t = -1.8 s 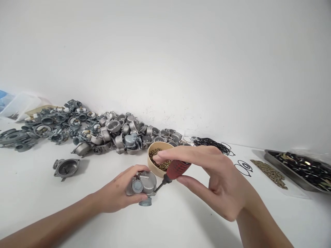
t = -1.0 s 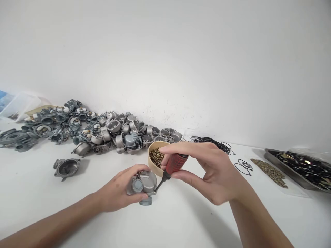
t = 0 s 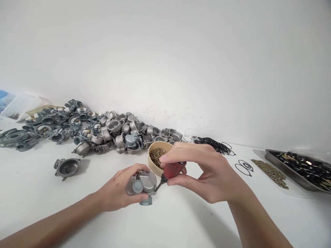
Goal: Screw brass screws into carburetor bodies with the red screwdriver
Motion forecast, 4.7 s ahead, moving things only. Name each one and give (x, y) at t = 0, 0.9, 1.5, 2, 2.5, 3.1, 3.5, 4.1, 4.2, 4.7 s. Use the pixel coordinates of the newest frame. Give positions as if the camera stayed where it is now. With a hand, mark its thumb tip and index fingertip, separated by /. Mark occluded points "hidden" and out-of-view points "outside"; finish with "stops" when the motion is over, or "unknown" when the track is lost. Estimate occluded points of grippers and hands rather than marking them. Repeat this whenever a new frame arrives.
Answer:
red screwdriver: (171, 171) (183, 140) (171, 151) (177, 155) stops
assembled gray carburetor: (143, 185) (144, 184) (144, 183) (145, 187) (243, 155) (241, 166) (241, 167) (257, 176) (257, 176) hidden
silver carburetor float bowl: (68, 167) (68, 167) (68, 167) (68, 167) (68, 167) (68, 167) (68, 167) (68, 167) (68, 167) (93, 178)
left hand: (146, 195)/(148, 173) (146, 198)/(148, 167) (141, 170)/(146, 164) (135, 172)/(142, 172) (127, 181)/(141, 181) (124, 181)/(141, 183) (126, 181)/(141, 183) (129, 174)/(140, 177) (112, 158)/(119, 152) (98, 180)/(99, 165)
right hand: (169, 174)/(161, 165) (179, 143)/(187, 145) (170, 166)/(167, 161) (146, 199)/(140, 175) (234, 156)/(242, 146) (234, 164)/(243, 157) (232, 158)/(245, 152) (121, 232)/(133, 238) (128, 224)/(138, 231) (136, 215)/(142, 219)

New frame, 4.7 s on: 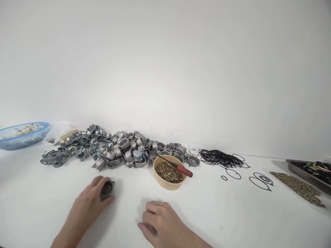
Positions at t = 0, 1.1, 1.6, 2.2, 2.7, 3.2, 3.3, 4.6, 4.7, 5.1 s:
silver carburetor float bowl: (106, 189) (152, 201) (154, 201) (151, 194) (151, 198) (149, 210) (149, 210) (146, 192) (147, 192) (147, 198)
gray carburetor body with white float: hidden hidden (126, 165) (141, 188) (138, 194) (135, 184) (135, 184) (141, 204) stops
right hand: (143, 223)/(148, 228) (150, 208)/(143, 190) (147, 212)/(147, 178) (146, 201)/(148, 174) (145, 205)/(144, 186) (147, 235)/(146, 190) (148, 233)/(145, 193) (148, 209)/(148, 174) (150, 207)/(149, 174) (149, 215)/(143, 182)

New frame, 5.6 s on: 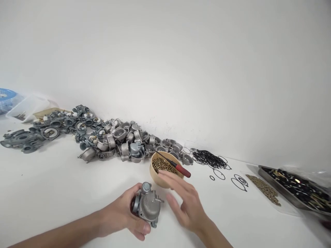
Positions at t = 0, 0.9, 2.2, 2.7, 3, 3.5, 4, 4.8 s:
left hand: (152, 234)/(152, 193) (145, 231)/(154, 185) (143, 220)/(149, 183) (143, 228)/(148, 184) (142, 230)/(146, 183) (146, 228)/(145, 182) (146, 230)/(140, 189) (144, 233)/(148, 185)
right hand: (166, 191)/(157, 173) (160, 165)/(164, 165) (167, 204)/(166, 211) (159, 204)/(158, 205) (162, 204)/(159, 206) (164, 204)/(157, 208) (171, 172)/(166, 173) (166, 168)/(166, 172)

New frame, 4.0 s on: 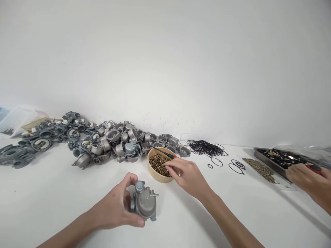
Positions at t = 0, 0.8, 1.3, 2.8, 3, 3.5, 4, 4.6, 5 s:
brass screw: hidden hidden hidden hidden (158, 187) (153, 205) stops
left hand: (146, 226)/(138, 187) (145, 229)/(146, 182) (146, 218)/(147, 191) stops
right hand: (168, 166)/(163, 168) (163, 162)/(163, 166) (161, 197)/(154, 200) (166, 187)/(160, 195) (164, 184)/(157, 189) (154, 206)/(154, 209) (152, 206)/(156, 211) (156, 204)/(158, 214) (158, 202)/(156, 213)

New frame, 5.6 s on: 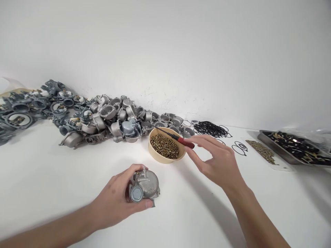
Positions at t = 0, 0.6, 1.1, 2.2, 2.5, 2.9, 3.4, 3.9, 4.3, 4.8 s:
red screwdriver: (179, 140) (195, 127) (208, 164) (181, 169) hidden (185, 171) (185, 170) (182, 171) hidden (185, 169)
left hand: (150, 202)/(146, 172) (149, 217)/(145, 164) (149, 206)/(148, 168) (150, 205)/(152, 175) stops
right hand: (185, 149)/(182, 144) (201, 127)/(198, 121) (212, 154)/(195, 141) (197, 157)/(171, 151) (190, 175)/(177, 147) (191, 170)/(172, 152) (192, 164)/(170, 140) (186, 170)/(165, 151) (190, 167)/(172, 143) (181, 175)/(165, 153)

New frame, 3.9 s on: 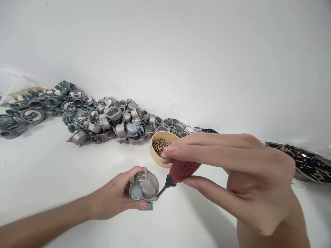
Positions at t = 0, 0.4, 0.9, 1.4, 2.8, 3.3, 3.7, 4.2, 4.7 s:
red screwdriver: (180, 172) (185, 173) (183, 169) (185, 171) (183, 174) (184, 180) (183, 176) (180, 177) (184, 181)
left hand: (149, 207)/(151, 180) (149, 207)/(152, 180) (150, 208)/(151, 180) (150, 207)/(152, 181) (149, 205)/(152, 178) (149, 204)/(152, 179) (149, 205)/(151, 179) (149, 221)/(151, 177) (150, 220)/(151, 178)
right hand: (184, 173)/(167, 153) (188, 171)/(173, 147) (180, 178)/(167, 156) (179, 188)/(167, 152) (183, 183)/(167, 159) (184, 189)/(162, 163) (189, 173)/(164, 158) (182, 177)/(165, 161) (188, 181)/(165, 163)

